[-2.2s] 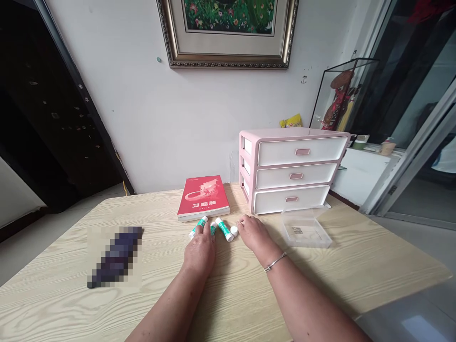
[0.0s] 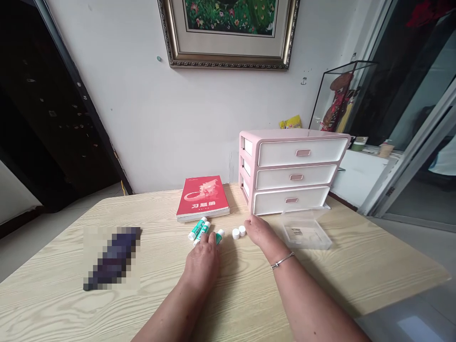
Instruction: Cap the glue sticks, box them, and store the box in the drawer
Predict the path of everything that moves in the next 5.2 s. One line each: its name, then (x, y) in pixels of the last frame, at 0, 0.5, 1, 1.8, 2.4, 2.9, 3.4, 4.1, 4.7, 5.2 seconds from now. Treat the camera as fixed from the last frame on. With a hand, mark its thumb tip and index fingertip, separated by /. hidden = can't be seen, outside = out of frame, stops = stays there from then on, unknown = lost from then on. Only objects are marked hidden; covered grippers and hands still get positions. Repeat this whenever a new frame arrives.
green and white glue stick: (217, 237) (214, 233) (210, 235) (210, 234) (207, 239) stops
white glue stick cap: (242, 231) (233, 236) (228, 243) stops
white glue stick cap: (247, 224) (230, 234) (226, 233) stops
left hand: (217, 245)/(217, 237) (213, 239)/(213, 230) (208, 239)/(204, 226) (206, 237)/(203, 228) (202, 230)/(200, 225) (186, 220)/(197, 249) (150, 194)/(163, 246) (151, 184)/(165, 224) (158, 186)/(170, 224) (155, 186)/(169, 224)
right hand: (248, 221)/(245, 227) (231, 244)/(231, 234) (225, 248)/(225, 234) (227, 235)/(227, 232) (225, 228)/(227, 229) (240, 208)/(238, 234) (236, 179)/(237, 218) (233, 173)/(230, 207) stops

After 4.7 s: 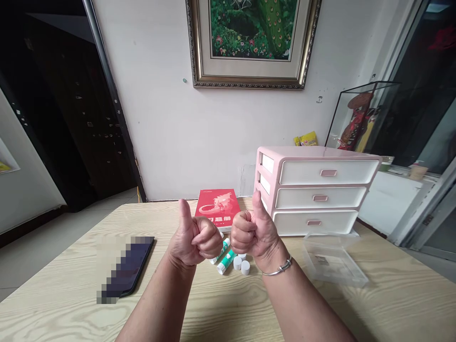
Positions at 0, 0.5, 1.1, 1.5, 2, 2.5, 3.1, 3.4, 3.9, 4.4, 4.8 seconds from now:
green and white glue stick: (226, 261) (226, 261) (226, 261) (226, 261) (226, 261) (226, 261) (226, 261) (226, 261) (226, 261) (234, 259) (236, 259)
white glue stick cap: (245, 267) (245, 267) (245, 267) (245, 267) (245, 267) (245, 267) (245, 267) (245, 267) (245, 267) (246, 265) (248, 254)
left hand: (184, 200)/(193, 241) (182, 200)/(192, 241) (181, 199)/(191, 241) (182, 199)/(192, 242) (178, 201)/(190, 245) (152, 215)/(174, 284) (159, 204)/(180, 259) (169, 204)/(187, 258) (220, 237)/(215, 243) (232, 266)/(231, 254) (224, 252)/(223, 246)
right hand: (257, 191)/(255, 227) (258, 192)/(255, 228) (258, 192)/(255, 227) (258, 192)/(255, 227) (262, 192)/(257, 229) (277, 210)/(266, 259) (284, 199)/(267, 245) (272, 197)/(258, 237) (246, 230)/(251, 240) (243, 267)/(247, 261) (246, 256)/(246, 255)

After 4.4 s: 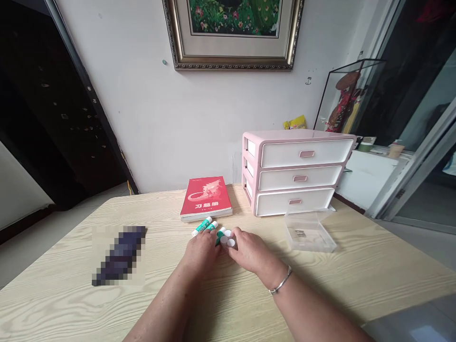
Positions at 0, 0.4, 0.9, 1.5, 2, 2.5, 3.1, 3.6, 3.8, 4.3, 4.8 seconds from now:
green and white glue stick: (218, 237) (215, 237) (210, 236) (207, 240) (210, 241) (214, 238) (214, 239) (208, 246) (205, 250) (204, 253) (204, 257)
white glue stick cap: (231, 242) (233, 232) (235, 222) (224, 232) (226, 235) (228, 233) (228, 234) (223, 235) (222, 235) (217, 234) (213, 234)
clear plastic box: (310, 236) (310, 236) (310, 236) (310, 236) (310, 236) (310, 236) (310, 236) (310, 236) (310, 236) (310, 236) (285, 245)
left hand: (218, 244)/(218, 235) (211, 233)/(211, 228) (224, 232)/(226, 239) (220, 238)/(221, 247) (222, 240)/(223, 248) (222, 240)/(225, 235) (223, 240)/(225, 238) (220, 231)/(225, 246) (218, 229)/(220, 248) unknown
right hand: (228, 244)/(232, 239) (230, 235)/(231, 234) (238, 221)/(234, 215) (230, 234)/(223, 223) (227, 234)/(224, 233) (228, 225)/(229, 238) (227, 230)/(224, 234) (230, 227)/(219, 228) (215, 247)/(208, 244) (246, 242)/(247, 225) (273, 256)/(263, 240)

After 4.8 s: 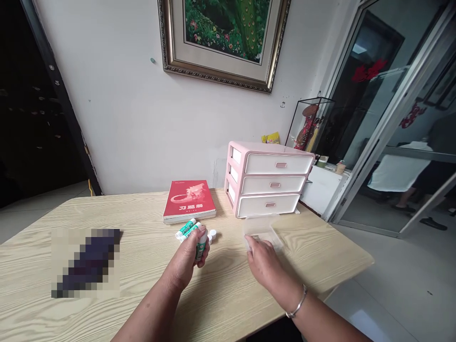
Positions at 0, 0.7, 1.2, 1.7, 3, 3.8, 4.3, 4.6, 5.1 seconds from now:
green and white glue stick: (193, 229) (193, 229) (193, 229) (193, 229) (197, 234) (202, 235) (200, 240) stops
green and white glue stick: (201, 246) (233, 248) (247, 243) hidden (250, 241) stops
white glue stick cap: (209, 238) (209, 238) (209, 238) (209, 238) (206, 238) (214, 228) (210, 235) stops
white glue stick cap: (202, 231) (231, 239) (240, 243) hidden (239, 242) stops
clear plastic box: (263, 239) (254, 243) stops
left hand: (204, 227)/(206, 245) (218, 237)/(233, 236) (205, 226)/(208, 232) (200, 240)/(202, 237) (194, 239)/(194, 235) (206, 238)/(208, 242) (206, 242)/(209, 244) stops
right hand: (252, 251)/(244, 238) (235, 255)/(229, 242) (254, 247)/(251, 245) unknown

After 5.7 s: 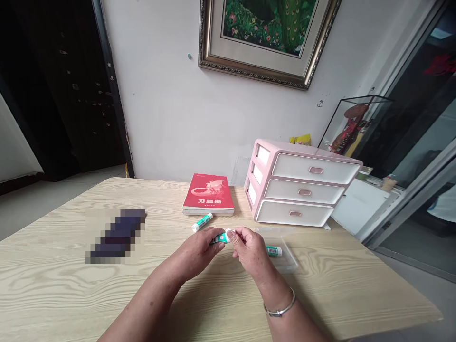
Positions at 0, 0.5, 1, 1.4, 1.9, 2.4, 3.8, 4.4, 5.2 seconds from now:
green and white glue stick: (203, 222) (203, 222) (203, 222) (203, 222) (203, 222) (203, 222) (204, 227) (214, 230) (218, 237)
green and white glue stick: (220, 238) (223, 237) (222, 240) (205, 241) (226, 244) (271, 255) (281, 264) stops
white glue stick cap: (229, 235) (230, 233) (228, 234) (226, 233) (224, 233) (261, 251) (261, 263) stops
white glue stick cap: (229, 234) (229, 234) (229, 234) (229, 234) (229, 234) (229, 234) (223, 237) (236, 218) (236, 223)
left hand: (226, 243)/(227, 243) (224, 241)/(225, 242) (224, 232)/(221, 246) (210, 221)/(207, 241) (224, 231)/(233, 241) (208, 217)/(216, 223) (200, 232)/(204, 222) (215, 229)/(220, 225) (223, 235)/(223, 245)
right hand: (229, 231)/(227, 236) (231, 233)/(227, 227) (240, 228)/(230, 224) (234, 231)/(225, 232) (222, 244)/(219, 229) (270, 259)/(270, 258) (228, 240)/(223, 234) (242, 217)/(237, 210) (240, 227)/(234, 213)

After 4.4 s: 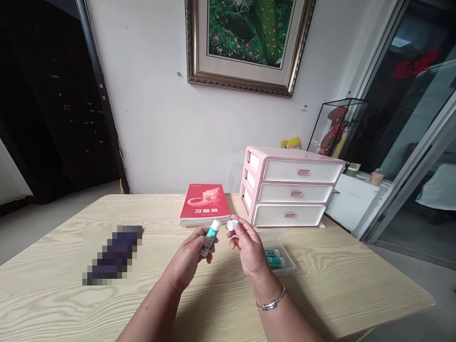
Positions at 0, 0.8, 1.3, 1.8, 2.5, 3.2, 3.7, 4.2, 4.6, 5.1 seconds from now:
green and white glue stick: (210, 238) (214, 244) (215, 247) (217, 247) (217, 246) (204, 247) (215, 261) (262, 253) stops
white glue stick cap: (231, 225) (230, 230) (226, 240) (227, 243) (226, 241) (208, 236) (220, 249) (258, 246) (256, 253) (256, 253)
clear plastic box: (276, 257) (276, 257) (276, 257) (276, 257) (276, 257) (276, 257) (276, 257) (276, 257) (276, 257) (285, 272)
left hand: (211, 238)/(216, 233) (219, 242)/(220, 252) (220, 249)/(223, 255) (223, 251)/(224, 258) (222, 249)/(224, 253) (207, 230)/(204, 251) (221, 244)/(218, 264) (224, 244)/(238, 248) (231, 249)/(240, 260) (258, 251)/(245, 225)
right hand: (237, 223)/(232, 217) (235, 233)/(229, 220) (230, 243)/(224, 230) (226, 241)/(225, 241) (226, 241)/(222, 240) (229, 255)/(222, 254) (227, 274)/(226, 254) (268, 260)/(260, 250) (273, 270)/(266, 268) (299, 268)/(287, 252)

